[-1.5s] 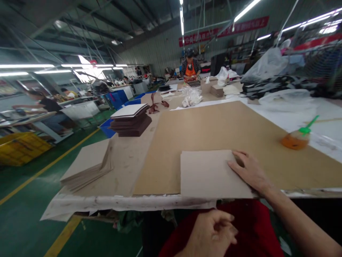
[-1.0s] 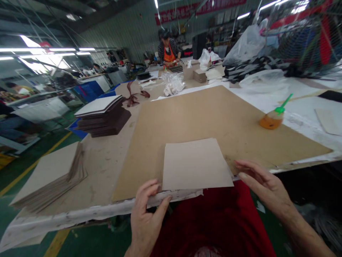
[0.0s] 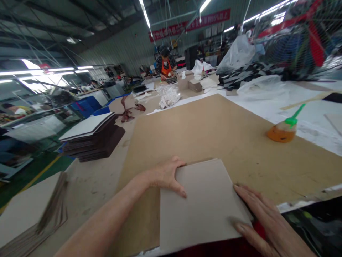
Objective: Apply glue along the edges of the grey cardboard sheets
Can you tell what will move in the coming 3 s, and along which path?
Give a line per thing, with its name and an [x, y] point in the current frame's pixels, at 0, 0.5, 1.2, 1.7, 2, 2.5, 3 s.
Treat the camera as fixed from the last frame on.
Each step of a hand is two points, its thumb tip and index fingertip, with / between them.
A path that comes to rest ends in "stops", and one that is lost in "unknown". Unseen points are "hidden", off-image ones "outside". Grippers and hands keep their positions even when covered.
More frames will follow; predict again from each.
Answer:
stack of grey cardboard sheets: [199, 203] [200, 197] [205, 234] [186, 218] [161, 210] [188, 207] [206, 213]
left hand: [186, 198]/[186, 165] [191, 191]/[186, 171] [192, 232]/[191, 210] [173, 233]/[173, 212] [149, 218]/[151, 203] [156, 250]/[162, 202] [162, 223]/[155, 195]

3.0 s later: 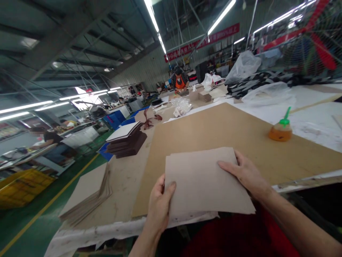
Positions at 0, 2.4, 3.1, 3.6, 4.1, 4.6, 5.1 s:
glue bottle with green nozzle: [281, 131] hidden [217, 179] [205, 183] [201, 183] [198, 182] [196, 172]
left hand: [177, 184]/[172, 173] [230, 228]/[224, 200] [228, 221]/[223, 198] [227, 220]/[224, 198] stops

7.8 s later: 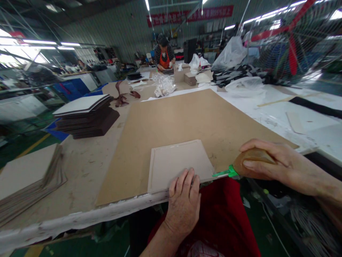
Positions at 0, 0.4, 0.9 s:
glue bottle with green nozzle: [252, 163] [235, 145] [250, 153]
left hand: [199, 192]/[198, 177] [203, 190]/[199, 176] [205, 181]/[202, 176]
right hand: [244, 162]/[240, 155] [230, 143]/[231, 138] [250, 147]/[250, 144]

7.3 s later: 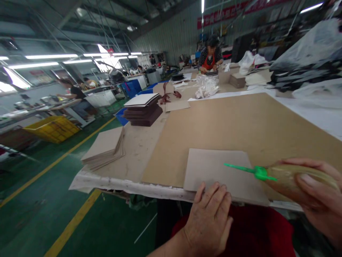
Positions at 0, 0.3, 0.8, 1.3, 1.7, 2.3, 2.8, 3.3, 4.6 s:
glue bottle with green nozzle: hidden [231, 179] outside outside [339, 190] [341, 191] [341, 189] [227, 173] [214, 148]
grey cardboard sheet: [223, 173] [223, 173] [223, 173] [223, 173] [222, 171] [224, 175] [220, 174] [213, 167] [222, 176]
left hand: [232, 223]/[231, 197] [230, 221]/[229, 197] [195, 211]/[205, 209] [196, 194]/[201, 186] [201, 189]/[204, 167] [184, 189]/[197, 173] [215, 214]/[226, 200] [227, 202]/[230, 196] [226, 203]/[231, 195]

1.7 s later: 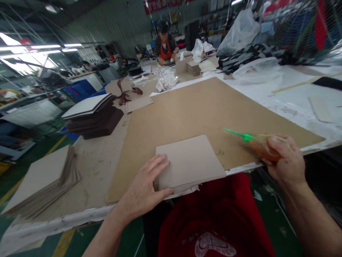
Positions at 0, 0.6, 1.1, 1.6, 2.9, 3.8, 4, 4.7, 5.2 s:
glue bottle with green nozzle: [266, 147] [267, 147] [265, 147] [187, 164] [174, 142] [201, 130] [214, 127] [244, 136] [263, 156]
grey cardboard sheet: [188, 161] [190, 164] [187, 165] [180, 160] [188, 166] [188, 163] [186, 163] stops
left hand: [172, 187]/[171, 164] [155, 194]/[165, 173] [187, 205]/[194, 188] [196, 189]/[198, 182] [195, 191]/[198, 182] [191, 189]/[198, 181] [190, 188]/[198, 181] [190, 186]/[198, 179] [190, 186]/[198, 179]
right hand: [269, 139]/[274, 138] [267, 139]/[272, 141] [262, 137]/[262, 137] [184, 164]/[185, 153] [169, 142]/[171, 137] [195, 129]/[196, 126] [208, 125]/[210, 124] [235, 136]/[236, 132] [253, 155]/[250, 147]

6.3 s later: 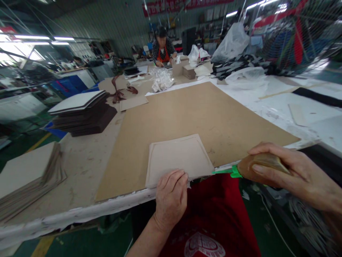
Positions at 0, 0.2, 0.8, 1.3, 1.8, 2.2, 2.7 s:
glue bottle with green nozzle: [260, 168] [271, 167] [256, 145] [252, 143] stops
left hand: [183, 183]/[189, 176] [189, 181]/[190, 173] [193, 175]/[193, 177] [219, 175]/[200, 166] [215, 170]/[203, 166] [215, 170]/[204, 167] [212, 170]/[205, 169]
right hand: [255, 169]/[249, 158] [265, 162]/[260, 152] [255, 136]/[256, 136] [254, 135]/[255, 137] [254, 135]/[254, 136] stops

